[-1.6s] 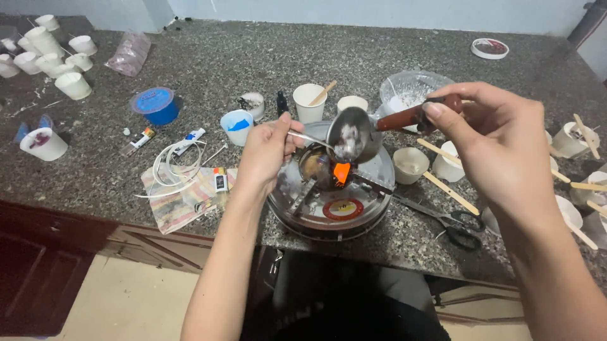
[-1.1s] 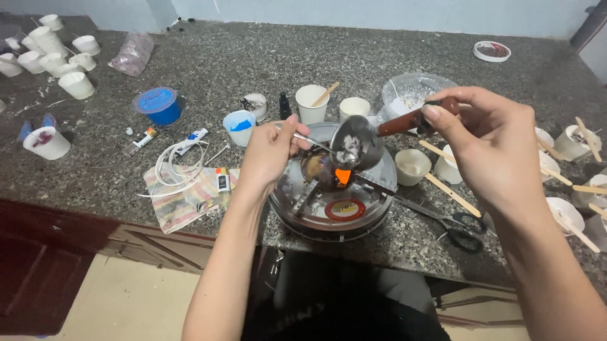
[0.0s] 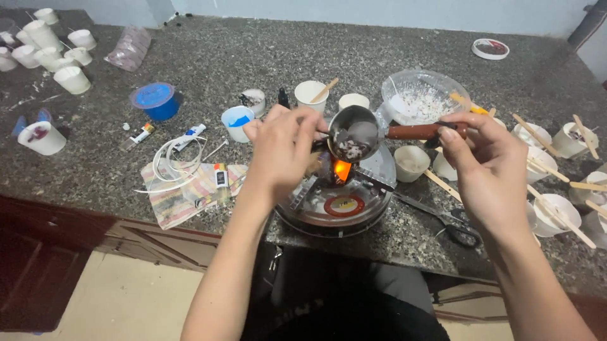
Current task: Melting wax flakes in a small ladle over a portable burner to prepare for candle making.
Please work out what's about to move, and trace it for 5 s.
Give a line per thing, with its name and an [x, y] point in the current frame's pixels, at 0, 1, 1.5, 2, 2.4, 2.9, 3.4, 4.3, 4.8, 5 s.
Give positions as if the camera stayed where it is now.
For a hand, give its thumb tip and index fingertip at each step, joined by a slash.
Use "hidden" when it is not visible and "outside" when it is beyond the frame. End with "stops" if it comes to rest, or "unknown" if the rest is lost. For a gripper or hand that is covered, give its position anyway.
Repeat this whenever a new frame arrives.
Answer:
small metal ladle pot with wooden handle: [355, 134] [338, 162] [334, 161] [339, 160] [339, 158] [345, 159] [341, 162] [343, 162] [349, 158] [349, 158]
metal spoon: [325, 134] [325, 159] [323, 161] [338, 171] [334, 169] [329, 167] [331, 158] hidden hidden [328, 166]
left hand: [313, 113]/[326, 133] [335, 142]/[341, 150] [324, 144]/[323, 151] [334, 152]/[345, 165] [322, 146]/[334, 151] [324, 146]/[328, 163] [328, 146]/[329, 157] [335, 157]/[336, 164] [333, 169]/[337, 178] [320, 157]/[324, 166]
right hand: [443, 131]/[440, 121] [408, 212]/[411, 206] [374, 242]/[364, 220] [362, 230]/[360, 256] [372, 227]/[371, 262] [371, 228]/[369, 262] [365, 235]/[362, 263] [373, 237]/[369, 271] [376, 236]/[372, 264] [379, 235]/[373, 265]

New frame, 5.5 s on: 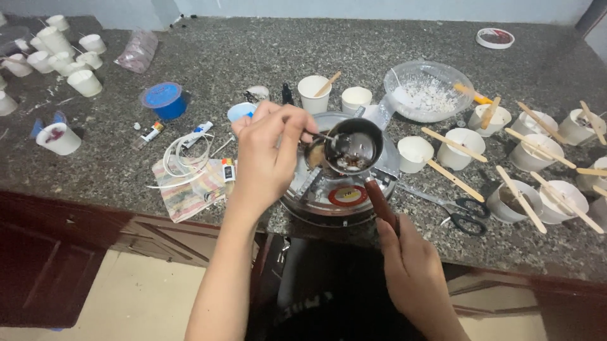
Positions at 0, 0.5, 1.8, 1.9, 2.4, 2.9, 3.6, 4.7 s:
small metal ladle pot with wooden handle: [354, 146] [363, 137] [362, 129] [361, 130] [359, 133] [360, 129] [363, 127] [357, 129]
metal spoon: [322, 136] [313, 124] [321, 140] [320, 141] [316, 138] [315, 141] [318, 121] [316, 136]
left hand: [300, 118]/[316, 137] [263, 96]/[288, 112] [304, 124]/[302, 152] [302, 124]/[302, 149] [297, 121]/[298, 150] [300, 120]/[302, 150] [291, 107]/[311, 112] [288, 118]/[305, 126]
right hand: [383, 226]/[388, 247] [398, 213]/[392, 195] [399, 203]/[421, 223] [399, 203]/[420, 224] [394, 204]/[412, 222] [394, 199]/[412, 222] [401, 197]/[416, 226] [389, 197]/[408, 218]

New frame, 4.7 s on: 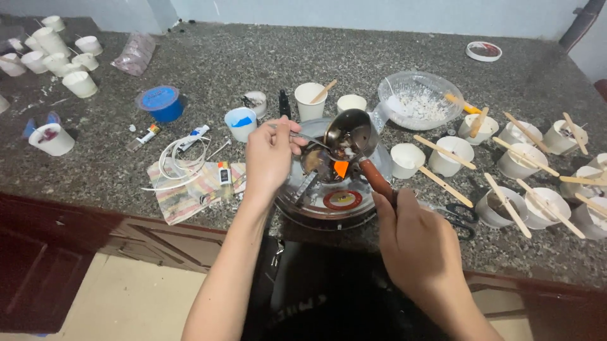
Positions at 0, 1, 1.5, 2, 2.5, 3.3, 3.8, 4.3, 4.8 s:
small metal ladle pot with wooden handle: [351, 134] [360, 138] [350, 142] [340, 147] [342, 146] [343, 154] [343, 155] [349, 149] [349, 152]
metal spoon: [311, 140] [337, 148] [332, 149] [323, 151] [325, 142] [327, 157] [329, 154] [336, 154] [342, 161]
left hand: [284, 123]/[300, 131] [318, 138]/[330, 143] [316, 135]/[328, 146] [311, 133]/[321, 144] [308, 135]/[321, 142] [322, 146]/[327, 158] [317, 140]/[322, 152] [324, 142]/[326, 154] [336, 157]/[331, 164]
right hand: [381, 200]/[399, 221] [394, 204]/[400, 231] [385, 210]/[391, 235] [379, 211]/[384, 237] [381, 213]/[382, 237] [384, 218]/[386, 248] stops

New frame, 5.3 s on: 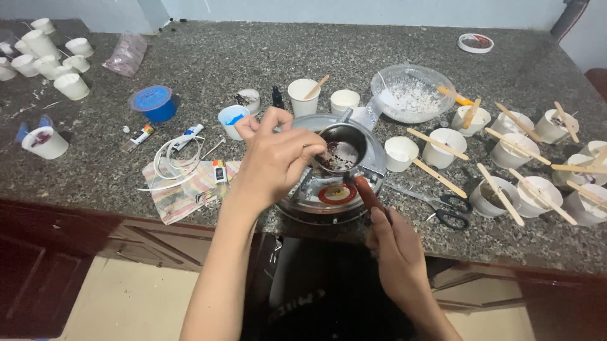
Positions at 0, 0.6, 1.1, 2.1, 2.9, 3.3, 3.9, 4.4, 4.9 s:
small metal ladle pot with wooden handle: [340, 149] [347, 141] [347, 143] [354, 140] [339, 152] [339, 151] [342, 149] [339, 148] [332, 146]
metal spoon: [328, 153] [330, 138] [331, 140] [334, 142] [323, 156] [317, 147] [338, 151] [320, 150] [325, 147]
left hand: [319, 146]/[321, 155] [309, 135]/[318, 145] [314, 138]/[319, 151] [317, 131]/[329, 147] [311, 126]/[321, 151] [304, 123]/[317, 146] [329, 132]/[342, 152] [313, 124]/[321, 148] [311, 122]/[325, 150]
right hand: [378, 211]/[374, 239] [377, 211]/[371, 239] [378, 214]/[370, 235] [378, 216]/[369, 239] [366, 218]/[361, 241] [379, 210]/[380, 243] [380, 204]/[381, 238] [379, 202]/[383, 235] [366, 201]/[369, 229]

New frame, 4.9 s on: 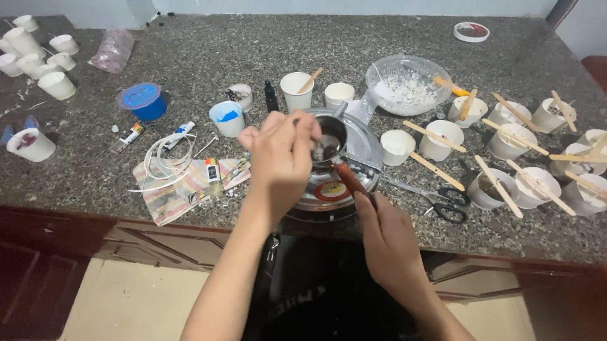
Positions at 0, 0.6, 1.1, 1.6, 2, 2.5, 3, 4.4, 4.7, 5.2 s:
small metal ladle pot with wooden handle: [325, 141] [328, 125] [326, 125] [332, 125] [336, 123] [332, 127] [341, 123] [332, 131] [328, 130] [321, 129]
metal spoon: [318, 143] [307, 128] [298, 126] [308, 135] [303, 130] [300, 118] [319, 123] [311, 133] [288, 132] [283, 118]
left hand: [303, 117]/[318, 146] [288, 115]/[302, 127] [256, 104]/[281, 117] [285, 116]/[300, 129] [267, 107]/[292, 124] [272, 109]/[295, 121] [301, 124]/[311, 131] [296, 121]/[306, 128] [258, 101]/[282, 123] [237, 97]/[268, 111]
right hand: [362, 197]/[365, 225] [365, 197]/[373, 214] [365, 192]/[370, 217] [370, 192]/[373, 217] [373, 190]/[369, 210] [376, 192]/[376, 217] [377, 193]/[377, 216] [366, 204]/[368, 221] [365, 202]/[367, 222] [359, 202]/[361, 227]

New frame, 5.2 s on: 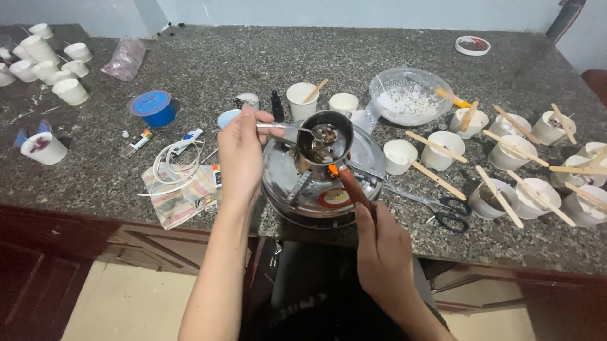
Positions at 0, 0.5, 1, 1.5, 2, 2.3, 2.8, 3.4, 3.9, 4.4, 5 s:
small metal ladle pot with wooden handle: [325, 138] [331, 137] [330, 138] [338, 135] [336, 143] [334, 146] [330, 152] [332, 151] [334, 151] [330, 144] [341, 147]
metal spoon: [289, 127] [298, 133] [300, 139] [311, 127] [326, 142] [329, 144] hidden hidden [327, 158] [314, 154] [335, 154]
left hand: [247, 107]/[276, 120] [279, 118]/[295, 128] [270, 116]/[293, 131] [287, 119]/[308, 128] [314, 135]/[324, 148] [321, 138]/[329, 146] [319, 138]/[324, 159] [315, 138]/[324, 166] [316, 138]/[329, 162] [306, 135]/[317, 157] [318, 142]/[326, 166]
right hand: [362, 210]/[363, 234] [368, 206]/[364, 226] [365, 206]/[361, 229] [374, 202]/[367, 227] [373, 207]/[359, 199] [374, 206]/[369, 237] [371, 206]/[365, 235] [372, 206]/[364, 232] [370, 208]/[362, 234] [370, 208]/[364, 228] [381, 210]/[378, 234]

